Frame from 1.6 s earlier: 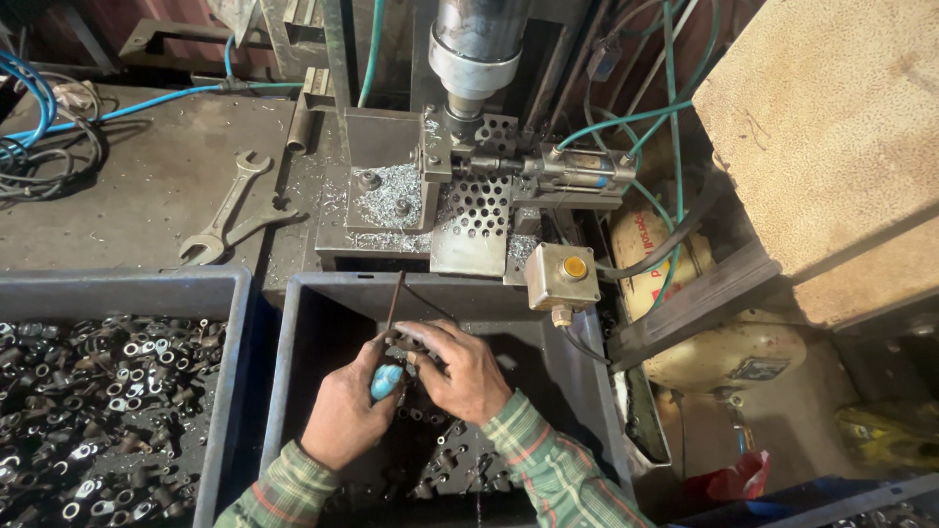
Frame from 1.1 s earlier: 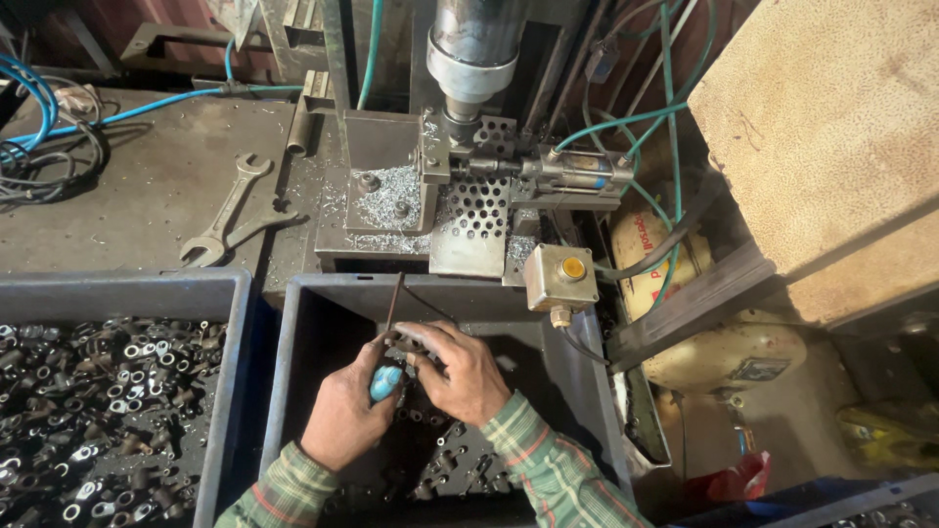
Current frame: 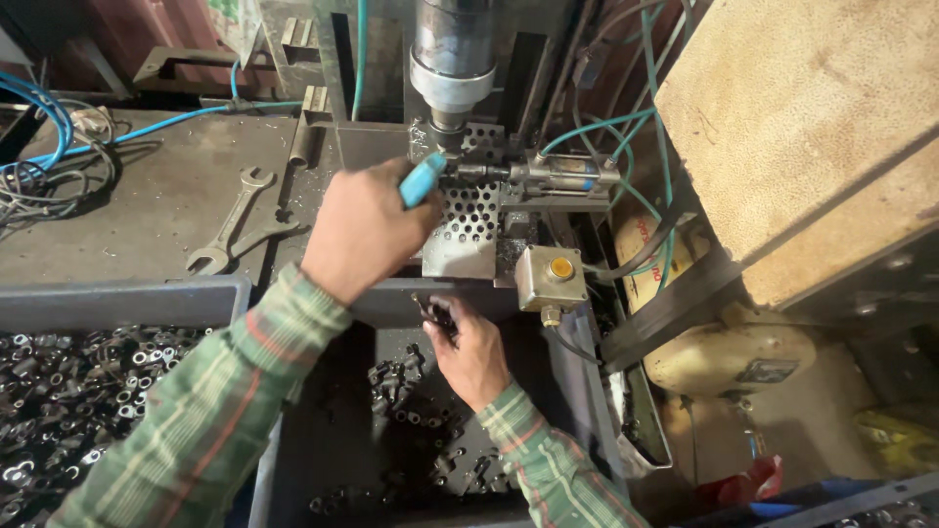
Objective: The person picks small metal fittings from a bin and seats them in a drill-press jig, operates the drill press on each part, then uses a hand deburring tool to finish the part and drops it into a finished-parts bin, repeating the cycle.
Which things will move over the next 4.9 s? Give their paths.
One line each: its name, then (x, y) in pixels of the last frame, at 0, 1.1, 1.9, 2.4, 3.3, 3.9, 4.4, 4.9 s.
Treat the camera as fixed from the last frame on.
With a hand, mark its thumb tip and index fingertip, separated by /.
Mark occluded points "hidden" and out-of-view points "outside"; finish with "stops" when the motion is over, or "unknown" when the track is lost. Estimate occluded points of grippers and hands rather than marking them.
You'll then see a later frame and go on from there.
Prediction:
blue-handled deburring tool: (420, 182) (408, 163) (129, 388) (178, 418) (185, 421) (173, 416) (274, 383) (380, 388)
small metal fitting: (434, 314) (455, 294) (458, 181) (454, 162) stops
small metal fitting: hidden hidden hidden hidden hidden hidden (310, 367) (402, 348)
left hand: (436, 197)/(413, 196) (434, 181)/(422, 177) (143, 416)/(139, 385) (165, 431)/(182, 412) (173, 437)/(178, 416) (184, 430)/(170, 408) (307, 398)/(294, 383) (387, 403)/(391, 368)
right hand: (427, 323)/(434, 299) (449, 310)/(453, 283) (458, 193)/(470, 189) (468, 175)/(473, 170) (537, 269)/(556, 265) (423, 320)/(435, 293) (381, 367)/(372, 353) (413, 341)/(404, 328)

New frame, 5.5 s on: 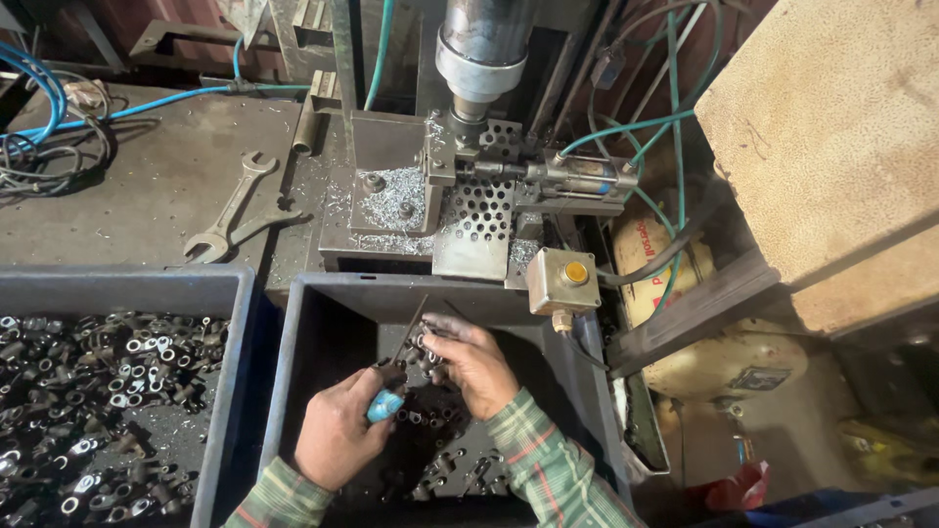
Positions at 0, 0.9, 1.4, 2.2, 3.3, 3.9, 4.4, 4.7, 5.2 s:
blue-handled deburring tool: (386, 396) (387, 397) (386, 398) (375, 394) (481, 161) (409, 178) (141, 367) (187, 419) (175, 415)
small metal fitting: (465, 160) (465, 160) (465, 160) (465, 160) hidden (449, 215) hidden hidden hidden
small metal fitting: (423, 340) (425, 332) (423, 328) (429, 321) (439, 315) (450, 305) (482, 210) (472, 164) (468, 160)
left hand: (392, 404)/(392, 377) (393, 402)/(395, 378) (393, 404)/(393, 380) (391, 396)/(387, 372) (463, 182)/(457, 167) (440, 200)/(422, 184) (157, 370)/(145, 359) (171, 424)/(176, 413) (163, 454)/(163, 444)
right hand: (430, 337)/(423, 323) (430, 335)/(423, 324) (432, 338)/(424, 312) (435, 336)/(429, 313) (441, 330)/(436, 308) (452, 322)/(454, 292) (483, 222)/(495, 201) (478, 173)/(485, 162) (508, 230)/(521, 227)

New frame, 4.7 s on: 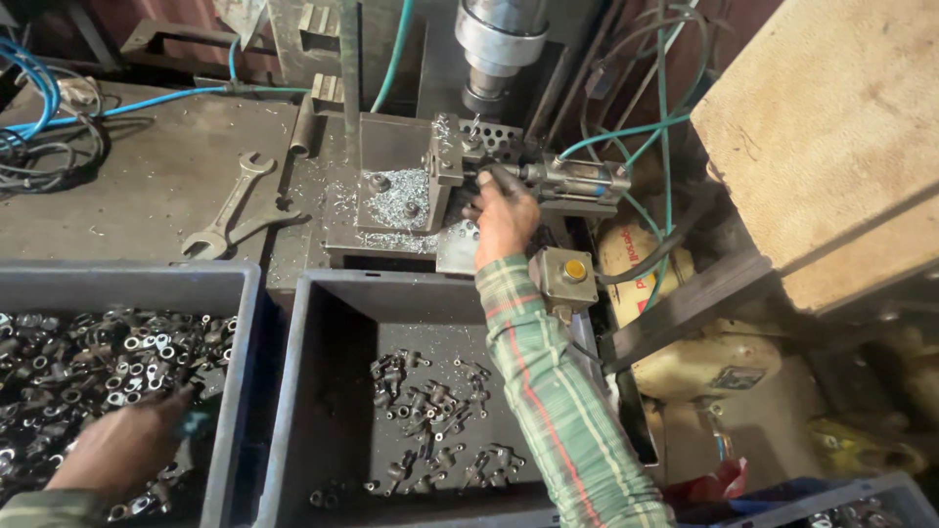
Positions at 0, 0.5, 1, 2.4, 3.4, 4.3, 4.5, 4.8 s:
blue-handled deburring tool: (191, 415) (176, 412) (159, 406) (47, 348) (22, 338) (374, 317) (400, 331) (404, 312)
small metal fitting: hidden hidden hidden hidden hidden (423, 293) (442, 303) (465, 295)
left hand: (175, 420)/(179, 409) (165, 451)/(164, 441) (157, 438)/(156, 438) (91, 337)/(80, 327) (84, 323)/(63, 311) (417, 317)/(398, 298) (435, 336)/(420, 314) (427, 324)/(391, 256)
right hand: (483, 174)/(488, 165) (514, 228)/(525, 225) (561, 258)/(577, 254) (438, 334)/(443, 323) (436, 335)/(440, 322) (450, 322)/(442, 300) (446, 322)/(440, 308) (466, 305)/(458, 294)

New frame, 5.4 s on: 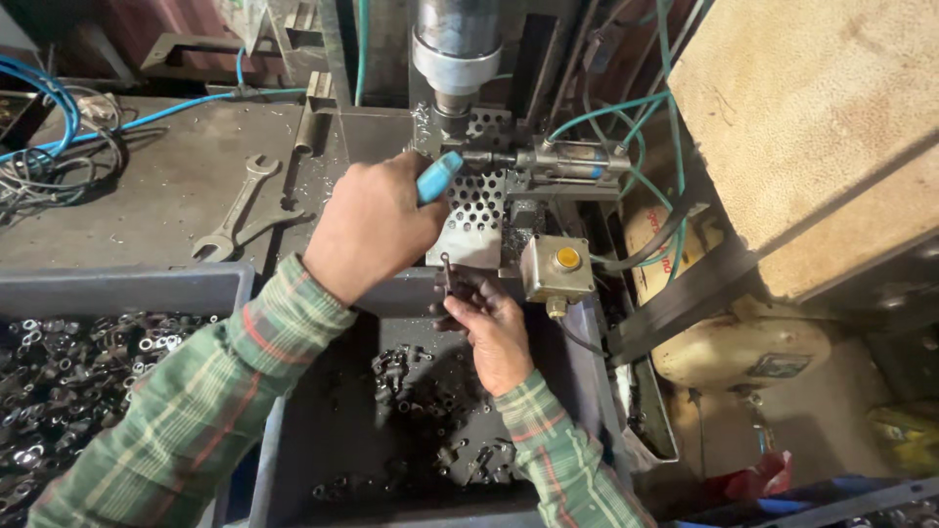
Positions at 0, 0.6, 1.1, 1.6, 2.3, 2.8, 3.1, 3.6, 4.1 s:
blue-handled deburring tool: (437, 177) (453, 153) (449, 152) (329, 226) (179, 407) (181, 415) (170, 405) (41, 389) (86, 344)
small metal fitting: (453, 148) hidden hidden (445, 247) hidden hidden hidden hidden hidden
small metal fitting: (449, 283) (456, 276) (460, 272) (468, 268) (459, 150) (451, 147) stops
left hand: (436, 195)/(416, 189) (446, 175)/(421, 178) (445, 180)/(421, 178) (346, 256)/(356, 222) (179, 419)/(182, 402) (169, 429)/(186, 403) (170, 410)/(178, 378) (100, 365)/(106, 359) (115, 339)/(80, 309)
right hand: (450, 301)/(448, 275) (455, 300)/(458, 270) (464, 293)/(466, 273) (472, 286)/(477, 264) (465, 159)/(473, 151) (515, 207)/(527, 200) (546, 271)/(560, 257) (472, 290)/(481, 272) (441, 322)/(447, 309)

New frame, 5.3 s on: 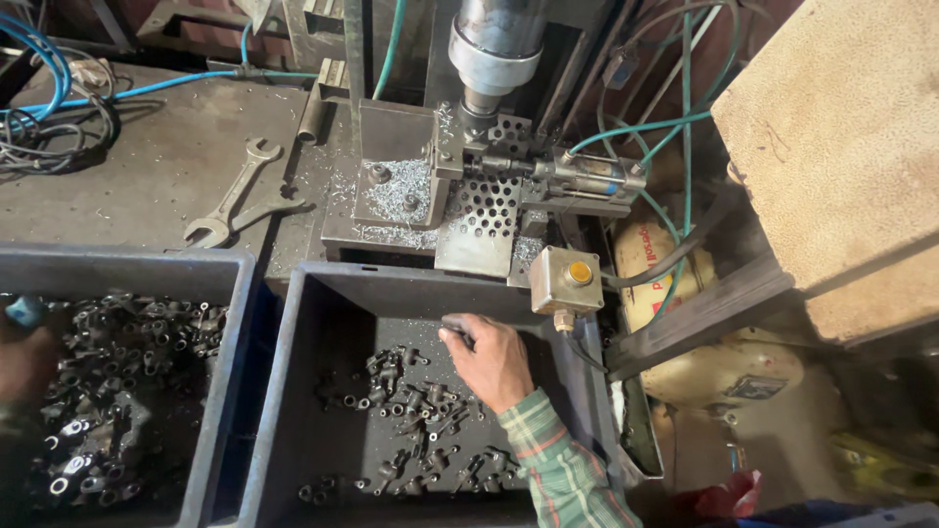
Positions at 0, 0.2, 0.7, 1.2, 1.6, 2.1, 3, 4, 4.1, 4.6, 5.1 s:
blue-handled deburring tool: (25, 311) (51, 334) (376, 395) (377, 396) (347, 338) (454, 199) (483, 166) (317, 259) (240, 294) (104, 422) (103, 428)
small metal fitting: (474, 154) (474, 154) (474, 154) (474, 154) (474, 154) (474, 154) hidden (458, 298) hidden hidden hidden
small metal fitting: hidden (115, 304) (403, 351) (418, 337) (438, 329) (440, 326) (453, 311) (501, 245) (495, 215) (476, 157) (475, 155)
left hand: (86, 305)/(65, 298) (105, 315)/(86, 313) (382, 403)/(387, 375) (383, 405)/(386, 346) (379, 328)/(367, 301) (461, 211)/(430, 199) (466, 177)/(460, 166) (347, 265)/(335, 242) (272, 297)/(260, 275) (127, 421)/(106, 402) (128, 420)/(107, 407)
right hand: (443, 331)/(448, 318) (437, 337)/(439, 324) (417, 353)/(404, 348) (433, 340)/(428, 338) (453, 329)/(438, 323) (444, 342)/(438, 316) (453, 327)/(452, 311) (497, 264)/(504, 242) (491, 237)/(496, 220) (481, 168)/(488, 164) (565, 241)/(588, 242)

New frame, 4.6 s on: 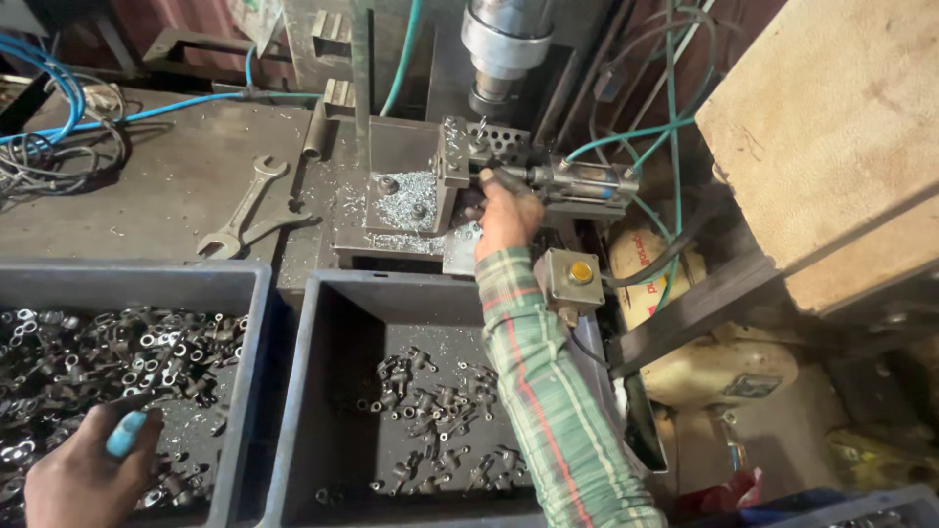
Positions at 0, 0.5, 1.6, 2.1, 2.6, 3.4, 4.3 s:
blue-handled deburring tool: (131, 428) (131, 433) (117, 312) (121, 321) (124, 303) (408, 315) (401, 321)
left hand: (152, 427)/(132, 409) (155, 425)/(134, 413) (139, 315)/(110, 310) (154, 330)/(132, 311) (155, 305)/(116, 298) (441, 334)/(431, 313) (409, 332)/(403, 270)
right hand: (486, 176)/(492, 173) (568, 241)/(589, 242) (442, 340)/(444, 330) (440, 342)/(443, 333) (443, 340)/(447, 328) (463, 320)/(451, 309) (473, 315)/(463, 316)

